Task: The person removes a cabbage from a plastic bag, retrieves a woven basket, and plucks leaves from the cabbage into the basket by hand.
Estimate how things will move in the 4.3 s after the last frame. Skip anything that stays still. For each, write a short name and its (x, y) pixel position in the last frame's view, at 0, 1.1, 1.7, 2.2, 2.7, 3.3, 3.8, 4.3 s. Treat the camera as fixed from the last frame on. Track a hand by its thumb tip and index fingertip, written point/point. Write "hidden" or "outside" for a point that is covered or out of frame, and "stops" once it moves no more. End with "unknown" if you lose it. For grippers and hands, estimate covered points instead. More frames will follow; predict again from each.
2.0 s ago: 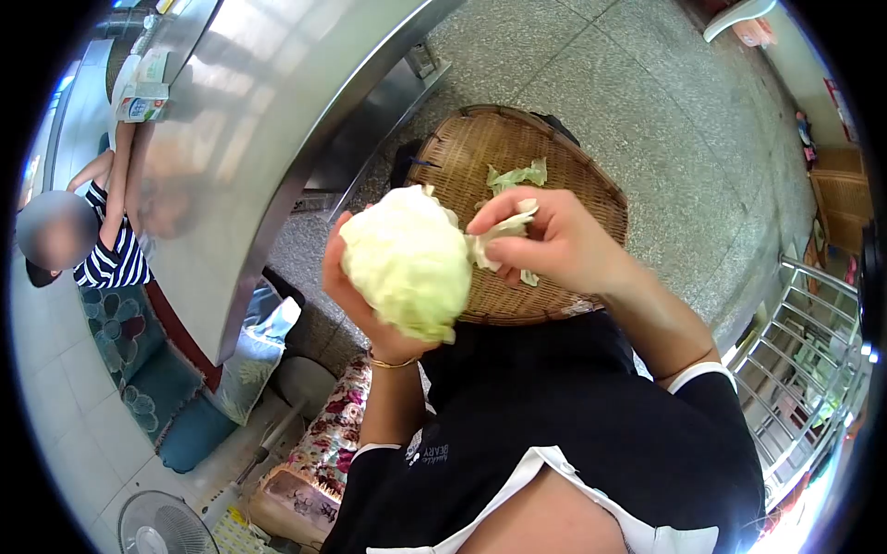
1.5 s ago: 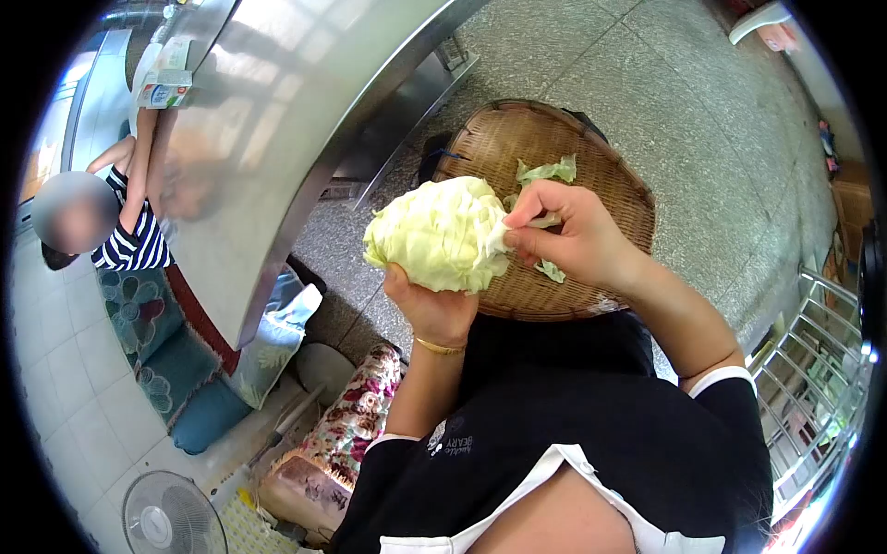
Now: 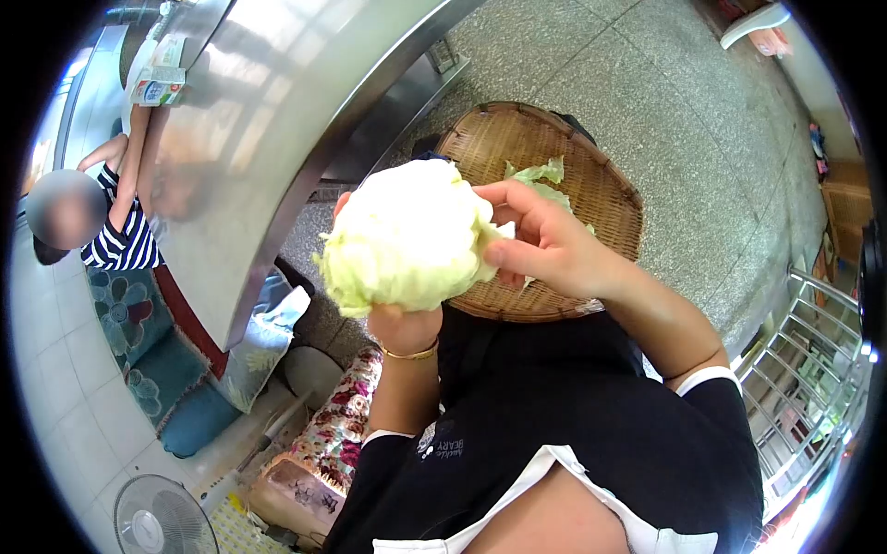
pale green cabbage head: (406, 238) (444, 301) (486, 306) (486, 314) (492, 315) (416, 275) (462, 320) (488, 316)
torn pale cabbage leaf: hidden (546, 199) (521, 228) (559, 154) (512, 223) (470, 201) (532, 186) (525, 231)
left hand: (396, 306)/(352, 200) (366, 289)/(471, 226) (463, 358)/(514, 242) (463, 356)/(504, 254) (455, 369)/(525, 234) (418, 200)/(459, 182) (478, 268)/(489, 216) (416, 333)/(512, 230)
right hand: (484, 253)/(461, 198) (551, 183)/(550, 164) (527, 207)/(528, 204) (576, 139)/(572, 131) (523, 231)/(527, 219) (552, 282)/(546, 276) (529, 182)/(523, 173) (543, 251)/(515, 198)

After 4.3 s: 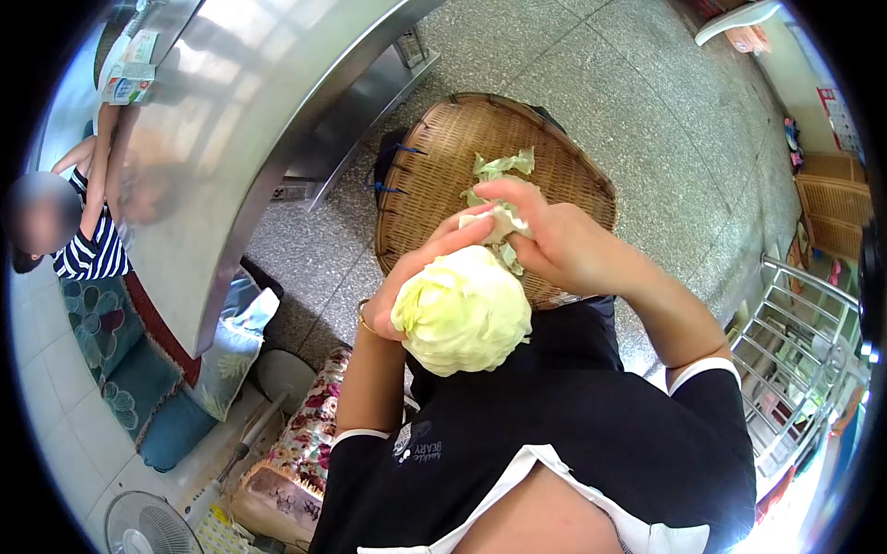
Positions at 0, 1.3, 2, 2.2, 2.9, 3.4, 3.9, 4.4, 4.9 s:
pale green cabbage head: (463, 310) (416, 262) (440, 227) (461, 238) (452, 253) (447, 248) (445, 245) (470, 258) (473, 270)
large torn cabbage leaf: hidden hidden hidden hidden hidden hidden hidden (522, 186) (488, 196)
left hand: (388, 331)/(485, 221) (341, 268)/(413, 192) (374, 246)/(410, 176) (441, 272)/(435, 183) (386, 288)/(435, 195) (364, 248)/(420, 196) (382, 238)/(426, 200) (421, 275)/(458, 200) (422, 282)/(465, 209)
right hand: (517, 242)/(487, 188) (490, 235)/(492, 219) (471, 236)/(458, 178) (491, 205)/(482, 173) (569, 171)/(574, 179) (492, 236)/(482, 208) (499, 226)/(488, 211) (517, 138)/(498, 137) (484, 187)/(495, 188)

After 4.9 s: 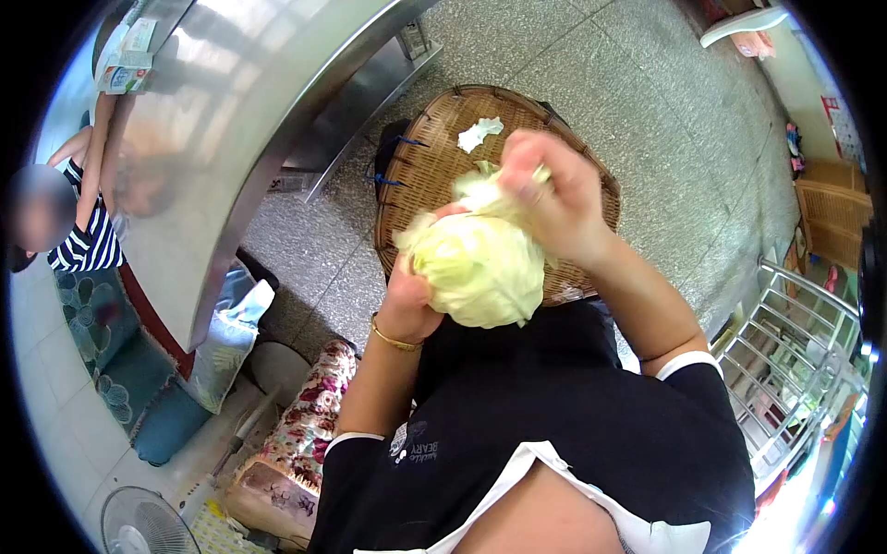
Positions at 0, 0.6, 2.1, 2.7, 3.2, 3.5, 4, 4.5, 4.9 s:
pale green cabbage head: (478, 269) (463, 298) (514, 211) (535, 200) (535, 197) (538, 200) (551, 201) (563, 192) (543, 228)
large torn cabbage leaf: (496, 193) (519, 196) hidden hidden hidden hidden hidden hidden hidden
left hand: (426, 281)/(470, 205) (349, 329)/(467, 205) (514, 277)/(465, 178) (494, 230)/(499, 189) (479, 213)/(490, 185) (515, 235)/(498, 195) (510, 214)/(514, 191) (451, 192)/(452, 186) (517, 233)/(535, 180)
right hand: (492, 183)/(503, 184) (528, 203)/(507, 155) (547, 240)/(531, 148) (552, 207)/(560, 146) (544, 200)/(567, 142) (566, 186)/(567, 143) (575, 195)/(573, 146) (603, 188)/(591, 139) (541, 270)/(552, 162)

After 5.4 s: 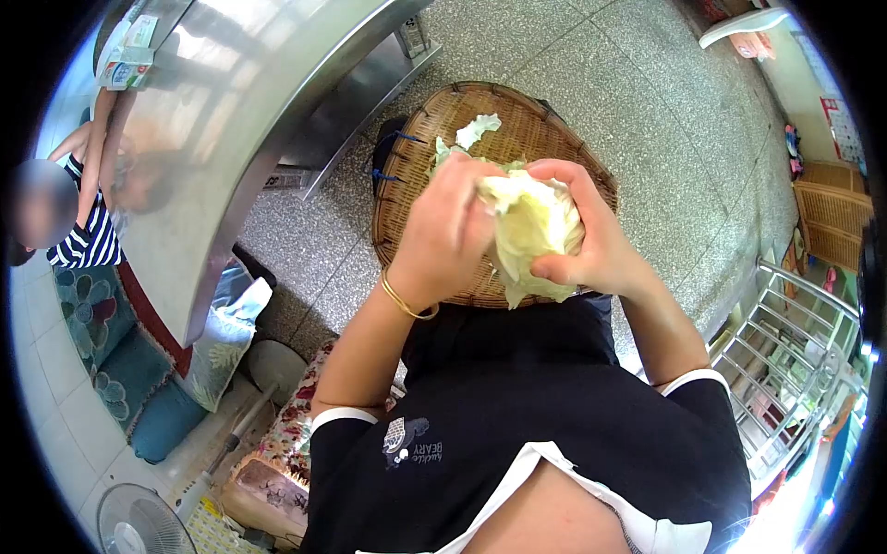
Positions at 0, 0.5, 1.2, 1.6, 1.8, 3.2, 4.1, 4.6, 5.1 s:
pale green cabbage head: (534, 230) (549, 206) (555, 261) (543, 275) (545, 278) (568, 193) (552, 199) (561, 202) (558, 208)
left hand: (497, 211)/(504, 180) (453, 214)/(438, 208) (531, 253)/(565, 229) (524, 258)/(568, 240) (531, 258)/(566, 243) (471, 196)/(477, 186) (509, 215)/(517, 174) (525, 220)/(524, 171) (523, 213)/(529, 173)
right hand: (531, 271)/(531, 172) (542, 258)/(565, 158) (556, 315)/(548, 146) (557, 319)/(525, 158) (554, 317)/(520, 165) (577, 237)/(601, 134) (567, 217)/(575, 135) (584, 234)/(568, 133) (578, 252)/(568, 138)

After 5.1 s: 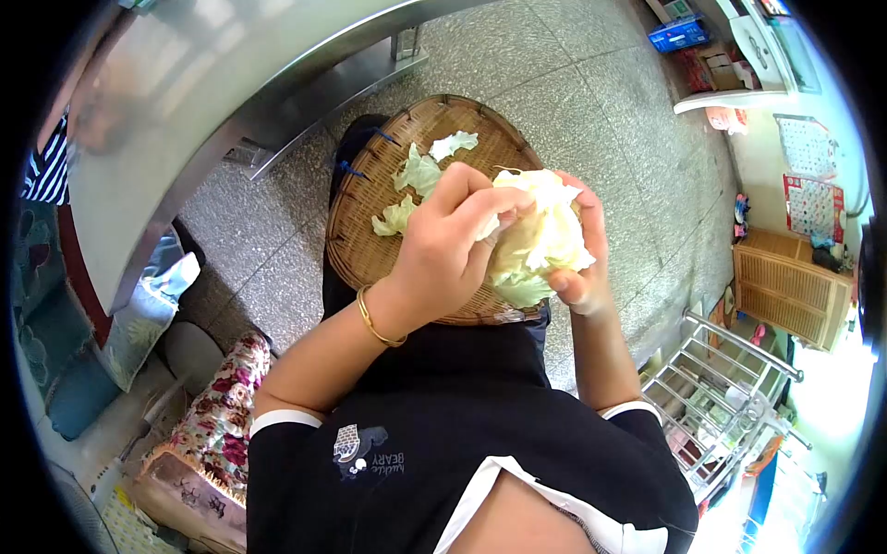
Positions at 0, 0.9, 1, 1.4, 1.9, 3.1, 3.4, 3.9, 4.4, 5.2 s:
pale green cabbage head: (536, 235) (521, 231) (526, 231) (531, 233) (522, 235) (567, 228) (520, 276) (510, 287) (550, 277) (601, 277)
crumpled cabbage leaf: hidden hidden hidden hidden hidden (426, 220) (452, 208) (461, 203) (455, 217) hidden
left hand: (504, 234)/(523, 197) (484, 247)/(514, 191) (491, 248)/(519, 190) (504, 229)/(525, 191) (490, 235)/(525, 188) (397, 199)/(399, 164) (454, 227)/(477, 180) (464, 216)/(470, 178) (449, 226)/(459, 192) (402, 199)/(400, 186)
right hand: (553, 280)/(555, 173) (501, 258)/(522, 179) (509, 253)/(529, 177) (514, 248)/(537, 185) (509, 261)/(537, 191) (626, 239)/(574, 166) (588, 263)/(490, 201) (572, 300)/(493, 213) (617, 294)/(536, 198) (683, 274)/(608, 179)

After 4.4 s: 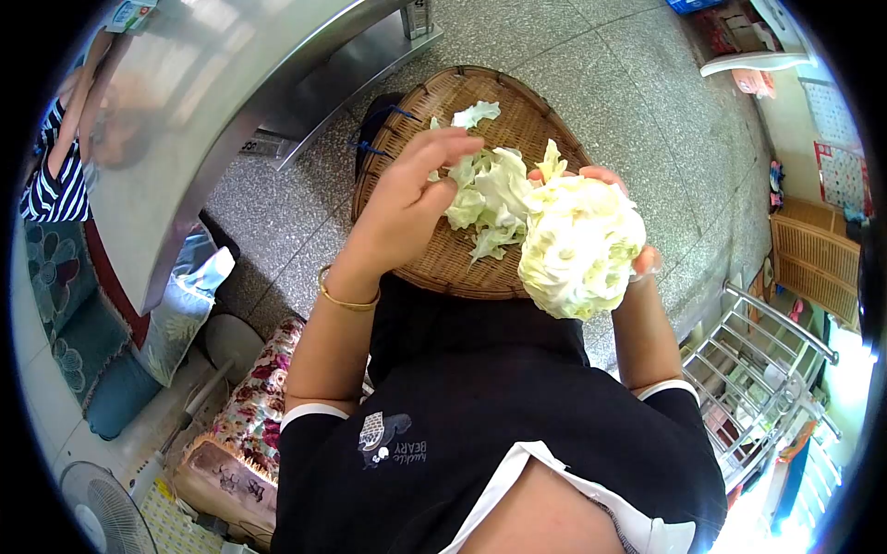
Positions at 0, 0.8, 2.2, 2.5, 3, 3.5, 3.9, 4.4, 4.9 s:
pale green cabbage head: (581, 245) (634, 243) (557, 228) (552, 228) (537, 229) (532, 220) (542, 221) (530, 215) (542, 219)
left hand: (473, 196)/(480, 161) (423, 173)/(419, 160) (520, 234)/(528, 202) (512, 194)/(513, 177) (565, 289)/(543, 194) (567, 281)/(556, 238) (588, 286)/(560, 256) (599, 243)/(568, 237) (434, 95)/(432, 132)
right hand: (653, 262)/(561, 162) (721, 240)/(634, 136) (597, 169)/(533, 165) (591, 202)/(534, 171) (595, 202)/(524, 154) (558, 183)/(538, 163) (563, 187)/(534, 170) (567, 171)/(540, 156) (593, 183)/(555, 163)

